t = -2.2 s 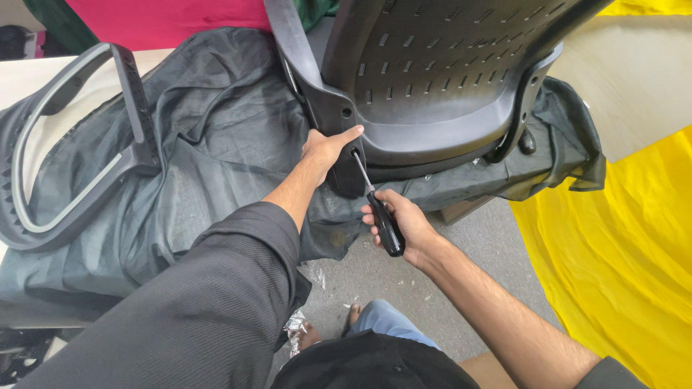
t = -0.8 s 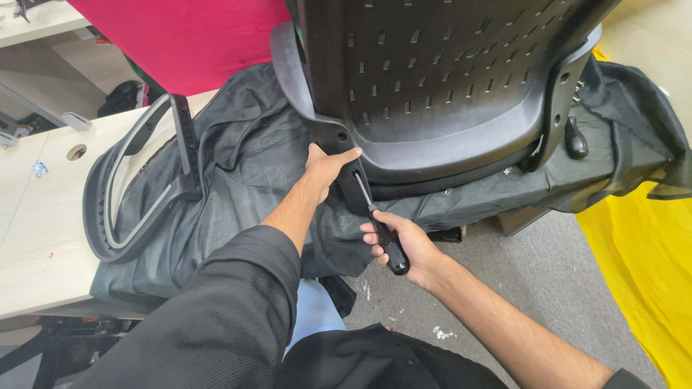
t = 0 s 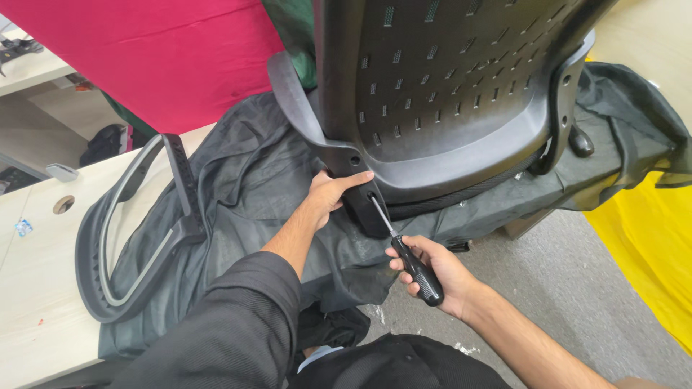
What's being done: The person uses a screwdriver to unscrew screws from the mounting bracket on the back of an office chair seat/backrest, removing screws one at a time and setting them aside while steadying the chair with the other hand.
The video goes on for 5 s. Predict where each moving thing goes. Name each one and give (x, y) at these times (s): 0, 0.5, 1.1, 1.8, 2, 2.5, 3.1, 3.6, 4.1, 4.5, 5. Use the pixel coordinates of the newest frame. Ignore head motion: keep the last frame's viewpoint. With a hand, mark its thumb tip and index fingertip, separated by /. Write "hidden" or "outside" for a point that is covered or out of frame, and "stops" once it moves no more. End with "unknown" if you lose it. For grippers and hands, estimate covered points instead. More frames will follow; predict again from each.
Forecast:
black-handled screwdriver: (408, 257) (400, 262) (400, 256) (400, 256) (402, 257) (402, 257) (391, 255) (397, 253) stops
left hand: (368, 176)/(346, 166) (366, 178)/(346, 170) (369, 173)/(345, 170) (369, 174)/(346, 173) (368, 175)/(348, 173) (369, 184)/(345, 180) (375, 210)/(378, 214) (367, 166)/(342, 165) (361, 169)/(349, 169) stops
right hand: (406, 237)/(392, 254) (396, 242)/(387, 259) (395, 237)/(383, 253) (399, 238)/(385, 252) (396, 241)/(390, 254) (398, 235)/(386, 253) (391, 235)/(370, 252) (397, 237)/(381, 250) (391, 242)/(389, 253) stops

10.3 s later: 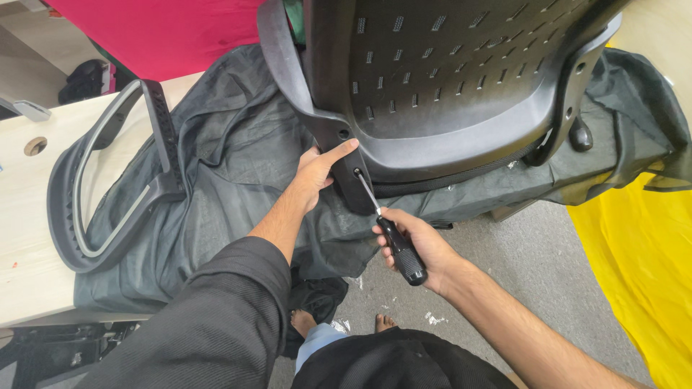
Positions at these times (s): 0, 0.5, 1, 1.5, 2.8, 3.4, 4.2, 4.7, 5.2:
right hand: (384, 212)/(380, 231) (380, 217)/(383, 233) (388, 215)/(379, 234) (385, 218)/(378, 238) (389, 212)/(378, 229) (372, 221)/(389, 227) (384, 218)/(383, 236) (374, 223)/(383, 232) (384, 213)/(379, 228)

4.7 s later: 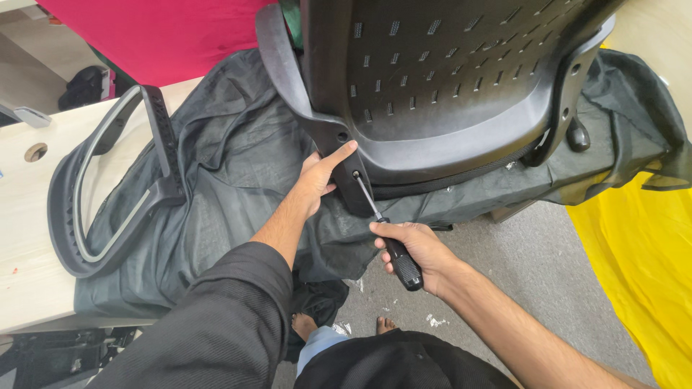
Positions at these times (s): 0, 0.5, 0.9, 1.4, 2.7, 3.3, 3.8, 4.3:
left hand: (350, 145)/(339, 149) (349, 145)/(339, 147) (350, 145)/(339, 149) (350, 147)/(338, 150) (357, 170)/(344, 160) (355, 163)/(345, 161) (350, 155)/(342, 161) (349, 156)/(342, 161)
right hand: (373, 225)/(382, 234) (382, 215)/(378, 231) (385, 217)/(377, 235) (383, 220)/(383, 242) (379, 218)/(369, 237) (378, 216)/(370, 233) (372, 219)/(376, 235) (382, 207)/(372, 226)

